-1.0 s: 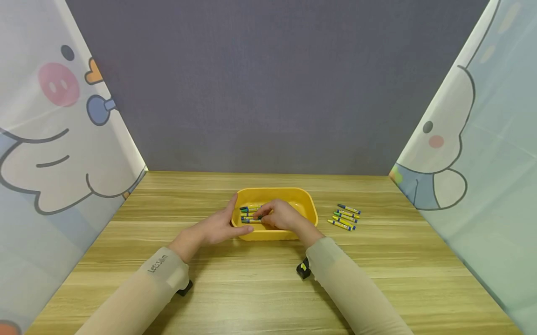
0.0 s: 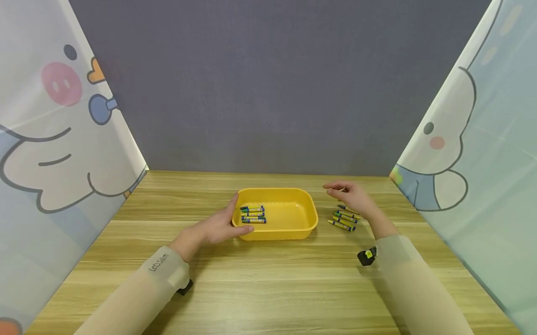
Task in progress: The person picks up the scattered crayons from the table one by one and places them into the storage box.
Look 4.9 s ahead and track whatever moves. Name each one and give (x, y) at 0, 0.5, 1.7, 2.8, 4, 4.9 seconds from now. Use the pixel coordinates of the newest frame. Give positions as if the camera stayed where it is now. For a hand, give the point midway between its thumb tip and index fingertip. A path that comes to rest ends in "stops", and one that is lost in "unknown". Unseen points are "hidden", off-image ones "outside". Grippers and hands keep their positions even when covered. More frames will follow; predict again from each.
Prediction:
dark blue crayon: (348, 209) (348, 209) (347, 202) (288, 200) (255, 222) (256, 224)
right hand: (328, 191) (356, 206) (354, 204) (296, 203) (258, 225) (260, 227)

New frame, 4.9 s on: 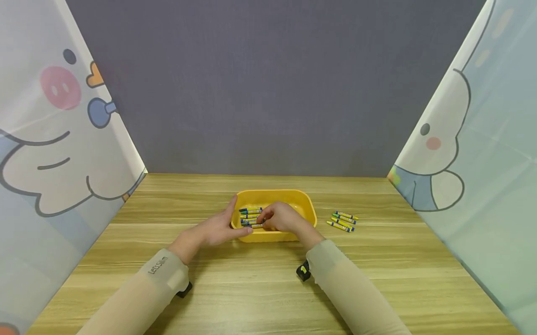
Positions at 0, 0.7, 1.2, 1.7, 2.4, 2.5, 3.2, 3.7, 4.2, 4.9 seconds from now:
orange crayon: (346, 215) (346, 215) (346, 215) (347, 215) (350, 209) (348, 206) (308, 193) (280, 193) (274, 200) (277, 210)
right hand: (259, 228) (306, 199) (345, 211) (354, 217) (358, 213) (355, 210) (314, 197) (285, 197) (279, 203) (280, 213)

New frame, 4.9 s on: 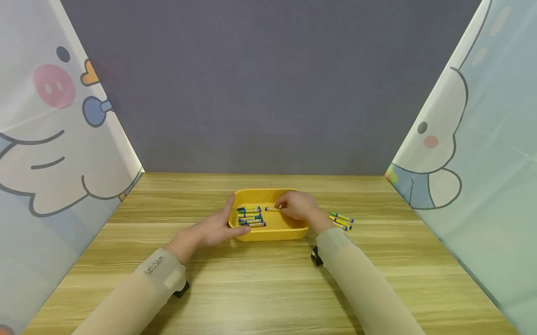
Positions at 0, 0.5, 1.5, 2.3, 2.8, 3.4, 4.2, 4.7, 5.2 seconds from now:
light green crayon: (341, 217) (341, 217) (341, 217) (341, 217) (342, 217) (337, 202) (303, 195) (286, 199) (276, 201)
right hand: (277, 212) (277, 212) (280, 197) (343, 215) (349, 222) (341, 206) (307, 199) (289, 202) (277, 204)

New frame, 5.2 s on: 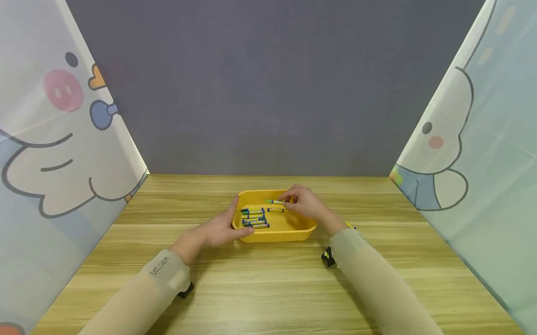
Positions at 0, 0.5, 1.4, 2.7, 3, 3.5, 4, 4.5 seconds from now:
light green crayon: (279, 202) (277, 210) (275, 215) stops
right hand: (281, 205) (280, 213) (281, 217) (281, 205) (298, 196) (339, 214) (351, 224) (358, 226)

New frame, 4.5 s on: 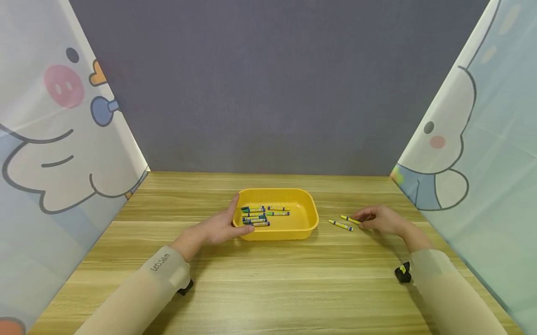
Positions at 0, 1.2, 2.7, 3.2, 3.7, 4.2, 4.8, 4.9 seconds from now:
yellow crayon: (352, 220) (310, 197) (278, 216) stops
right hand: (358, 225) (317, 200) (282, 217) (282, 219) (282, 209) (317, 195) (341, 228) (342, 231)

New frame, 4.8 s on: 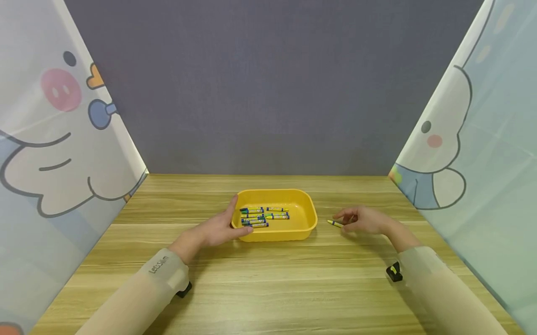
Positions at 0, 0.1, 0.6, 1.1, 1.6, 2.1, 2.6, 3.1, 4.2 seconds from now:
pale yellow crayon: (338, 224) (340, 224) (340, 225) (340, 225) (332, 207) (310, 197) (288, 201) (278, 207) (278, 221)
right hand: (340, 228) (340, 231) (344, 233) (345, 232) (340, 212) (315, 201) (291, 205) (280, 210) (281, 224)

